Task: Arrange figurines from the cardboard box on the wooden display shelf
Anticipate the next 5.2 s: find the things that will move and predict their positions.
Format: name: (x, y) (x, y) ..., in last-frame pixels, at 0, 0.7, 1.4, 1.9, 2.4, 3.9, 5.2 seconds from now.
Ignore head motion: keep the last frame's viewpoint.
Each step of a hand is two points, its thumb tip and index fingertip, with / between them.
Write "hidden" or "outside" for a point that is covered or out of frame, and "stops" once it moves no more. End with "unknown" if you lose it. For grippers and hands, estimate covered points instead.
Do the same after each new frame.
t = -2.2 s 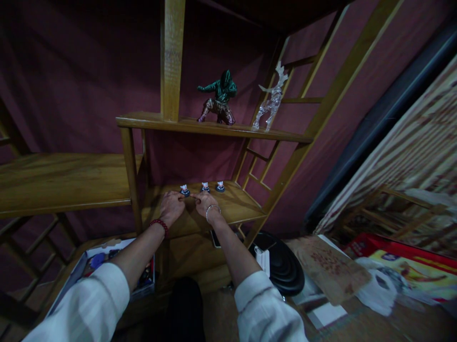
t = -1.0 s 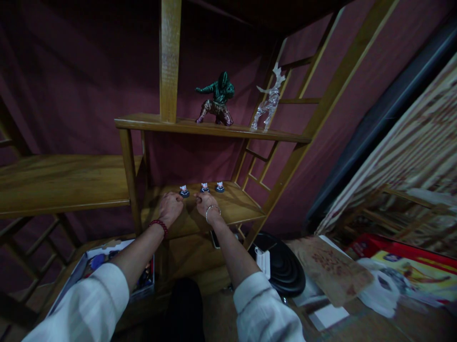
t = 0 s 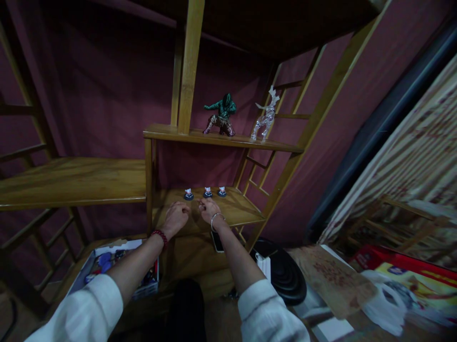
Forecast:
left hand: (184, 212)/(191, 211) (183, 229)/(192, 227) (157, 267)/(167, 270) (117, 290)/(121, 291) (119, 293)/(120, 299) unknown
right hand: (202, 206)/(197, 201) (195, 212)/(192, 211) (164, 246)/(158, 244) (139, 279)/(132, 275) (134, 280)/(132, 281) (135, 285)/(132, 273) unknown

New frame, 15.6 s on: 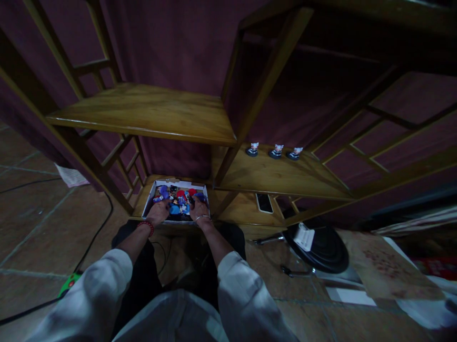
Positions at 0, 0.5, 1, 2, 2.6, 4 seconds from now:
small figurine with dark round base: (192, 202) (193, 203) (192, 203) (192, 202) (193, 204) (183, 208)
left hand: (168, 208)/(172, 203) (172, 211)/(175, 204) (173, 212)/(175, 209) (173, 211)/(174, 208) (173, 212)/(176, 208) (172, 212)/(177, 211)

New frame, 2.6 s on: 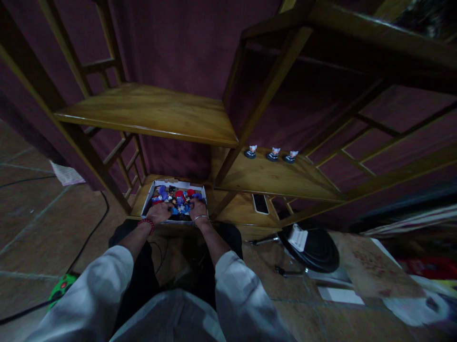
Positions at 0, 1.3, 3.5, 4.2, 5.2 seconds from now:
small figurine with dark round base: (191, 204) (181, 208) hidden hidden hidden
left hand: (172, 211)/(174, 208) (170, 211)/(176, 211) (164, 205)/(166, 201) (169, 203)/(170, 201) (171, 208)/(175, 206)
right hand: (193, 206)/(190, 202) (185, 209)/(182, 206) (187, 211)/(182, 204) (184, 215)/(179, 212) (185, 211)/(181, 211)

